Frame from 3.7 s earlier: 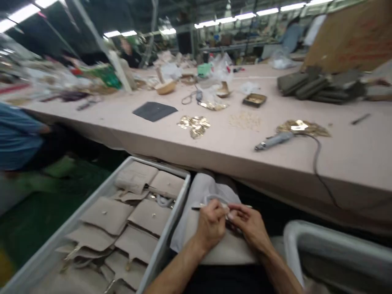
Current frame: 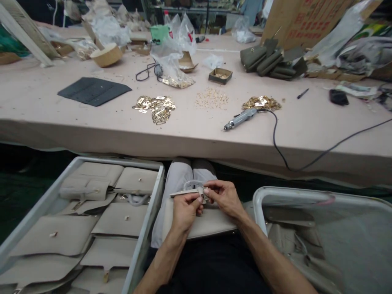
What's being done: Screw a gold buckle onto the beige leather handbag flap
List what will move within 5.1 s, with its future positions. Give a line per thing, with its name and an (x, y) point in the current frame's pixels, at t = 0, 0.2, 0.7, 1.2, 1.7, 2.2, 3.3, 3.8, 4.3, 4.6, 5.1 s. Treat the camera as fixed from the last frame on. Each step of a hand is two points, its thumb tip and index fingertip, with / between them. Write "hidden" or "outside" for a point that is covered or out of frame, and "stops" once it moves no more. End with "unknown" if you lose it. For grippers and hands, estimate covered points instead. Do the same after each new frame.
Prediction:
beige leather handbag: (202, 219) (201, 220) (201, 221) (198, 221) (204, 223) (205, 217) (202, 219) (200, 221) (191, 214) (189, 205) (186, 207)
gold buckle plate: (204, 191) (201, 195) (202, 200) (198, 198) (203, 190) (204, 190) (203, 191) (200, 193) (192, 190) (194, 190) (187, 190)
left hand: (205, 198)/(206, 197) (203, 199)/(205, 195) (204, 202)/(206, 198) (203, 197)/(198, 196) (207, 191)/(208, 186) (209, 189)/(209, 191) (206, 193)/(207, 193) (205, 198)/(207, 202) (198, 189)/(197, 194) (196, 189)/(196, 193) (190, 190)/(186, 193)
right hand: (204, 191)/(202, 187) (201, 194)/(199, 191) (200, 196)/(200, 194) (205, 203)/(196, 202) (204, 186)/(201, 189) (205, 188)/(202, 186) (202, 188)/(203, 188) (198, 192)/(200, 194) (187, 184)/(192, 190) (187, 151)/(188, 154) (154, 125)/(152, 122)

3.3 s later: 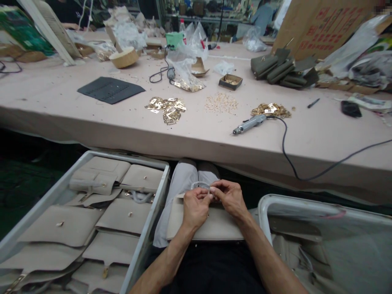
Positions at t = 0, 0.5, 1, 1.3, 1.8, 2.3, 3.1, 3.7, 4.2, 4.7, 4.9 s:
beige leather handbag: (208, 220) (207, 222) (198, 214) (195, 205) (192, 207) (192, 208) (191, 214) (194, 217) (193, 216) (198, 214) (196, 215)
gold buckle plate: (210, 192) (208, 194) (199, 191) (200, 191) (194, 191) (193, 190) (194, 191) (194, 188) (195, 187) hidden hidden
gold buckle frame: hidden hidden hidden hidden hidden hidden hidden (175, 120) (199, 174) (198, 184) (197, 185)
left hand: (214, 195)/(214, 195) (212, 199)/(214, 204) (205, 190)/(204, 196) (203, 190)/(202, 194) (197, 191)/(193, 193) (197, 189)/(193, 194) (197, 190)/(194, 195) (197, 189)/(197, 193) (198, 187)/(199, 188) (202, 185)/(205, 184) (201, 185)/(204, 184)
right hand: (210, 189)/(210, 190) (205, 193)/(207, 195) (195, 184)/(198, 191) (198, 152)/(198, 155) (166, 125)/(164, 122) (166, 125)/(166, 123) (174, 123)/(173, 124) (176, 125)/(175, 125) (198, 174)/(198, 170) (199, 180)/(199, 180) (197, 180)/(198, 180)

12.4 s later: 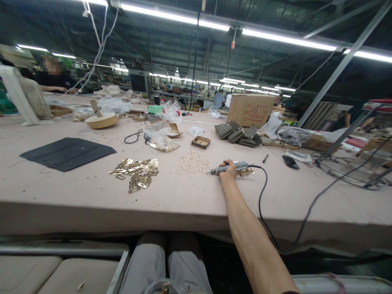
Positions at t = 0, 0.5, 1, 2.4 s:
gray electric screwdriver: (230, 168) (230, 168) (232, 173) (172, 285)
right hand: (230, 158)/(230, 161) (230, 158)/(230, 162) (234, 161)/(235, 166) outside

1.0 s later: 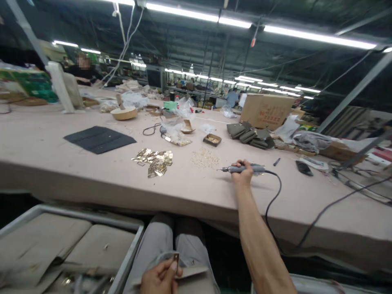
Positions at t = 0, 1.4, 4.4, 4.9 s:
gray electric screwdriver: (243, 169) (189, 244) (240, 160) (239, 160)
right hand: (245, 157)/(246, 162) (167, 246)/(176, 255) (243, 150)/(241, 156) (242, 151)/(240, 156)

